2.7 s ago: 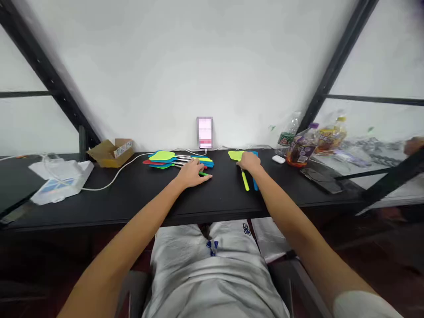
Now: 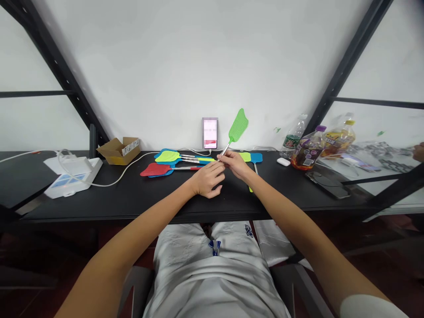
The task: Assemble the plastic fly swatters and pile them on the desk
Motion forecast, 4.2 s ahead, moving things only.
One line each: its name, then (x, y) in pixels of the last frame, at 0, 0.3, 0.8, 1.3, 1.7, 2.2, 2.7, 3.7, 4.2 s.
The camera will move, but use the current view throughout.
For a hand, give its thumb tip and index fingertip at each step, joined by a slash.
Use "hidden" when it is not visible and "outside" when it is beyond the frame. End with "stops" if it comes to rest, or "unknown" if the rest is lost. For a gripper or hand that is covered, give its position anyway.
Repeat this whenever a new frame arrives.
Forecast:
green fly swatter head: (238, 125) (250, 132) (248, 136) (244, 140) (239, 131) (238, 141) (227, 153) (222, 154) (222, 152)
thin metal rod: (225, 150) (228, 153) (224, 156) (223, 157) (220, 154) (220, 160) (208, 172) stops
left hand: (220, 187)/(223, 182) (219, 172)/(224, 164) (216, 167)/(213, 167) (214, 168)/(211, 170) (213, 166)/(214, 166) (218, 167)/(218, 166) (219, 167)/(214, 174) (218, 166)/(212, 172) (216, 165)/(211, 170)
right hand: (218, 156)/(222, 160) (220, 153)/(226, 159) (230, 143)/(228, 157) (228, 145)/(234, 156) (231, 141)/(228, 154) (225, 149)/(227, 159) (216, 159)/(220, 170) (228, 150)/(235, 155) (229, 147)/(235, 155)

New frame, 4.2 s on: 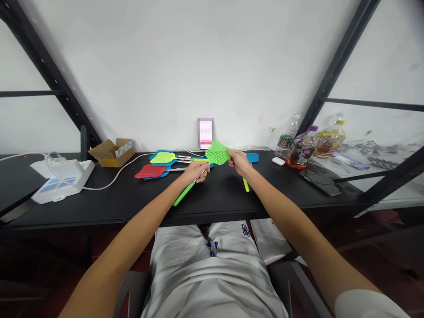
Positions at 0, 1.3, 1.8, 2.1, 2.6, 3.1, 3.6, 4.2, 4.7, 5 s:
green fly swatter head: (218, 153) (219, 151) (229, 155) (225, 170) stops
green fly swatter handle: (184, 194) (183, 195) (183, 195) (183, 195) (185, 195) (188, 195) (208, 168) (205, 170) (208, 168) (209, 168)
thin metal rod: (201, 174) (201, 173) (199, 172) (199, 172) (201, 173) (207, 175) (221, 159) stops
left hand: (212, 166)/(207, 171) (211, 165)/(208, 171) (208, 162)/(206, 169) (207, 162)/(205, 169) (210, 165)/(210, 171) (217, 175)/(214, 177) (214, 168)/(213, 172) stops
right hand: (225, 148)/(231, 155) (228, 145)/(230, 153) (237, 147)/(239, 150) (231, 165)/(233, 163) (217, 159)/(219, 166) (213, 161)/(220, 170) (232, 149)/(230, 158) (226, 154)/(227, 161) (221, 149)/(223, 159) (223, 149)/(226, 158)

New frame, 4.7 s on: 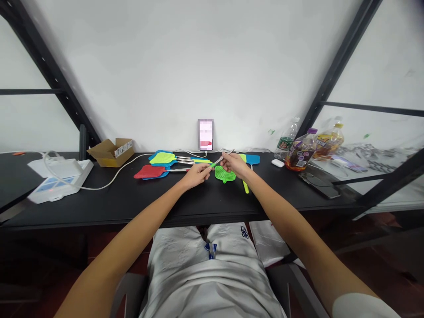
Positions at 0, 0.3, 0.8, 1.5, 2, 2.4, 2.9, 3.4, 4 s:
green fly swatter handle: (207, 170) (208, 169) (206, 172) (206, 172) (206, 174) (207, 175) (207, 175) (203, 178) (206, 172)
thin metal rod: (219, 160) (220, 160) (251, 158) (253, 159) (252, 158) (248, 156) (241, 156) (249, 151) (238, 155)
left hand: (215, 168)/(214, 172) (214, 169)/(212, 174) (208, 173)/(207, 175) (207, 175)/(204, 177) (207, 176)/(204, 175) (208, 177)/(204, 176) (208, 177)/(202, 178) (207, 171)/(202, 177) (208, 172)/(205, 173)
right hand: (221, 150)/(223, 160) (223, 150)/(225, 159) (259, 143)/(256, 147) (263, 138)/(262, 151) (258, 136)/(258, 151) (242, 143)/(250, 153) (235, 155)/(241, 157) (250, 144)/(244, 150) (239, 143)/(235, 156)

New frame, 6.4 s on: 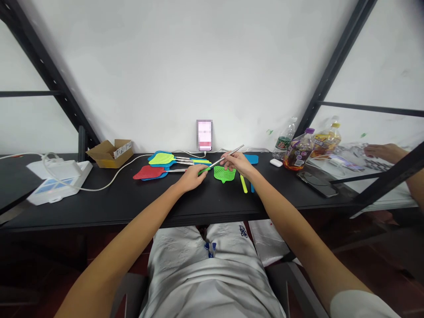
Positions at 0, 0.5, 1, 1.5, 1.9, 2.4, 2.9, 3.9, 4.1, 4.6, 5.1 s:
green fly swatter head: (224, 174) (224, 174) (224, 174) (224, 174) (224, 174) (223, 174) (224, 177) (235, 153) stops
thin metal rod: (226, 156) (224, 158) (217, 162) (217, 162) (215, 163) (213, 158) (213, 161) stops
left hand: (208, 171)/(211, 171) (207, 170)/(209, 170) (208, 169)/(209, 169) (207, 169)/(208, 170) (207, 169)/(207, 171) (203, 167)/(204, 168) (203, 168)/(203, 171) stops
right hand: (222, 155)/(222, 158) (221, 158)/(218, 160) (223, 152)/(220, 157) (225, 149)/(225, 156) (223, 151)/(220, 156) (220, 175)/(224, 163) (220, 180)/(225, 165) (235, 149)/(240, 151) stops

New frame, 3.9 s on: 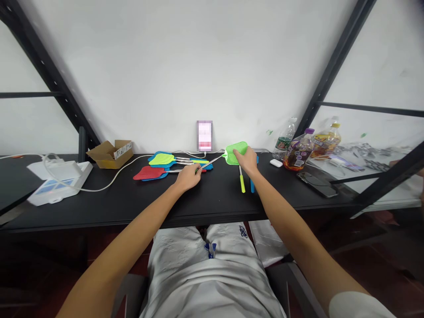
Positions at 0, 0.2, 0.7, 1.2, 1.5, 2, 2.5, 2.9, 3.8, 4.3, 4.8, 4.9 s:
green fly swatter head: (235, 153) (235, 153) (235, 154) (236, 155) (236, 155) (234, 156) (230, 135) (245, 140) (245, 153) (245, 156) (241, 156) (240, 156)
green fly swatter handle: (197, 170) (197, 171) (197, 170) (197, 172) (197, 172) (197, 172) (199, 166) (207, 170) (246, 181) stops
thin metal rod: (213, 161) (213, 161) (213, 161) (213, 162) (213, 164) (213, 164) (210, 154) (222, 157) (245, 168) stops
red swatter handle with metal shaft: (178, 171) (178, 171) (178, 171) (178, 171) (178, 171) (178, 171) (178, 171) (178, 171) (178, 171) (184, 172) (184, 176) (182, 179)
left hand: (201, 170)/(202, 173) (201, 170)/(202, 172) (201, 170)/(202, 173) (200, 169)/(202, 173) (200, 170)/(202, 173) (199, 170)/(202, 174) (203, 165)/(204, 169) (211, 171)/(210, 174) (200, 173)/(199, 170) (195, 172)/(196, 172) (207, 175)/(200, 179) (209, 176)/(201, 181)
right hand: (235, 150)/(240, 151) (235, 150)/(240, 151) (235, 150)/(239, 152) (237, 147)/(240, 153) (236, 148)/(239, 154) (233, 150)/(237, 154) (230, 146)/(233, 151) (222, 150)/(223, 158) (243, 164)/(247, 169) (242, 169)/(247, 171) (244, 161)/(247, 161) (243, 160)/(245, 161)

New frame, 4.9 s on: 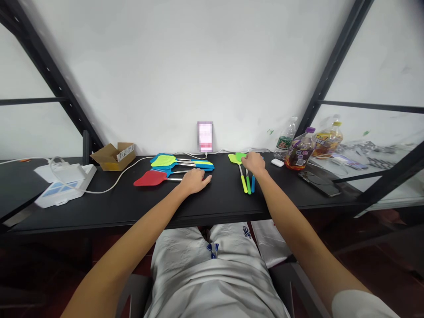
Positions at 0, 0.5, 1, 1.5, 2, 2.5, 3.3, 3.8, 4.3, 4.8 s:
red fly swatter head: (150, 179) (138, 188) (136, 176) (189, 132) (233, 137) (232, 148) (222, 156) (224, 155) (224, 164) (224, 172)
red swatter handle with metal shaft: (184, 179) (182, 184) (183, 179) (211, 169) (229, 168) (216, 162) (184, 185) (184, 184) (181, 185) (188, 183)
left hand: (210, 176)/(202, 182) (214, 182)/(201, 184) (213, 183)/(206, 183) (224, 195)/(224, 192) (232, 204)/(234, 199) (217, 164)/(215, 160) (210, 168)/(211, 172) (213, 167)/(213, 173) (214, 165)/(210, 175) (213, 171)/(216, 173)
right hand: (244, 160)/(246, 162) (242, 160)/(242, 165) (222, 157)/(225, 163) (220, 156)/(212, 164) (227, 147)/(224, 154) (218, 156)/(216, 161) (234, 155)/(233, 157) (237, 158)/(237, 159) unknown

